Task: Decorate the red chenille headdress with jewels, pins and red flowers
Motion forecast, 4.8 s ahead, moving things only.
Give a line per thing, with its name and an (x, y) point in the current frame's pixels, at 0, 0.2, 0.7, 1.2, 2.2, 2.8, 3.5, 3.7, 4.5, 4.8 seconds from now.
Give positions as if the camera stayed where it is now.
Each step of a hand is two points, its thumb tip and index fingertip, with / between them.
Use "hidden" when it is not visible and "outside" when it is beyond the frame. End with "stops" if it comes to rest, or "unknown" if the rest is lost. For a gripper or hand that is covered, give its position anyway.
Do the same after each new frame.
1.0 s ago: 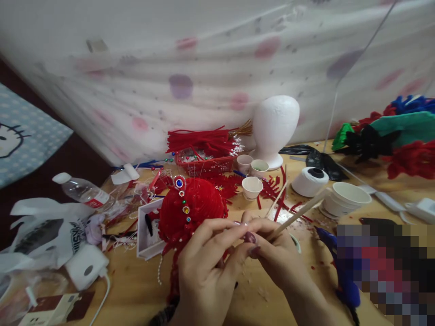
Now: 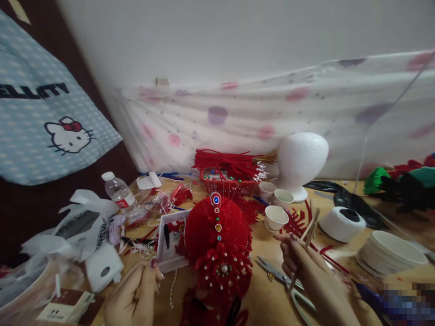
wooden stick: (304, 246) (286, 248) (250, 258) stops
left hand: (156, 264)/(162, 280) (160, 258)/(165, 270) (165, 222)/(166, 209) (195, 190)/(201, 183) (212, 189)/(209, 179) (214, 191)/(214, 184) (215, 190)/(216, 187) (214, 190)/(217, 186) (202, 197)/(206, 192) (213, 227)/(204, 200)
right hand: (285, 236)/(280, 243) (272, 231)/(267, 244) (262, 206)/(258, 198) (233, 187)/(225, 185) (221, 191)/(224, 186) (222, 194)/(222, 187) (222, 195)/(223, 189) (222, 195)/(223, 191) (234, 194)/(229, 190) (221, 231)/(225, 200)

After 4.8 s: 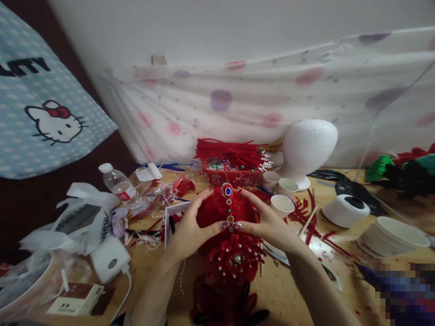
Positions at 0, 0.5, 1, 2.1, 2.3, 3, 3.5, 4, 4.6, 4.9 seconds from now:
left hand: (225, 219)/(212, 192) (226, 219)/(210, 191) (224, 229)/(207, 192) (222, 226)/(203, 199) (220, 227)/(202, 199) (198, 233)/(190, 220) unknown
right hand: (233, 223)/(234, 191) (232, 220)/(233, 190) (234, 229)/(235, 192) (240, 202)/(240, 206) (284, 195)/(278, 201) (268, 201)/(269, 193) (265, 216)/(269, 209) (267, 252)/(256, 227) (264, 242)/(238, 226) (244, 223)/(247, 219)

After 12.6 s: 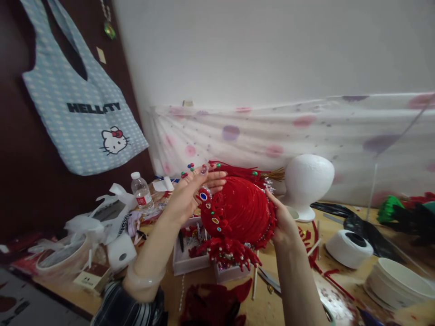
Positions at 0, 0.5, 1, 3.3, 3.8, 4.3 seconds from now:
red chenille headdress: (237, 216) (226, 211) (223, 231) (228, 247) (230, 252) (227, 248)
blue hot glue gun: hidden outside outside (265, 237) (257, 232) (242, 226)
left hand: (209, 171)/(213, 169) (211, 228)/(192, 193) (208, 225)/(210, 205) (227, 215)/(231, 205) (239, 211)/(232, 212) (239, 206)/(235, 205)

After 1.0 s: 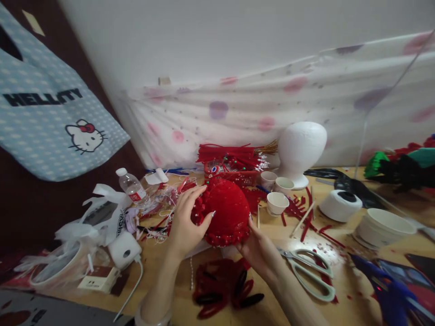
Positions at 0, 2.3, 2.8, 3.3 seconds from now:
red chenille headdress: (223, 212) (230, 225) (232, 229) (229, 227)
blue hot glue gun: (384, 288) (267, 211) (259, 207) (242, 204)
left hand: (207, 209)/(206, 188) (225, 195)/(228, 185) (237, 189)/(230, 191) (236, 184)/(232, 184)
right hand: (243, 217)/(234, 213) (240, 208)/(250, 221) (233, 212)/(250, 213) (223, 211)/(237, 207)

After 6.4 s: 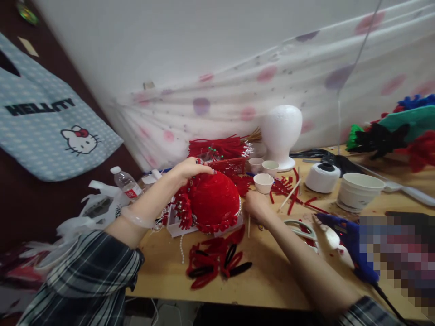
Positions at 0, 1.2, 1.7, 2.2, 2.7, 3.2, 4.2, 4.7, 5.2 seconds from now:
wooden stick: (249, 221) (258, 199) (244, 207) (245, 199) (240, 207) (240, 208) (241, 206) (234, 212) (232, 215)
right hand: (241, 205)/(245, 199) (223, 179)/(217, 191) (212, 196)/(211, 195) (215, 192)/(210, 191) (214, 196)/(211, 199) (214, 196)/(211, 199) (216, 194)/(212, 197) (213, 197)/(210, 197) (212, 198)/(210, 198)

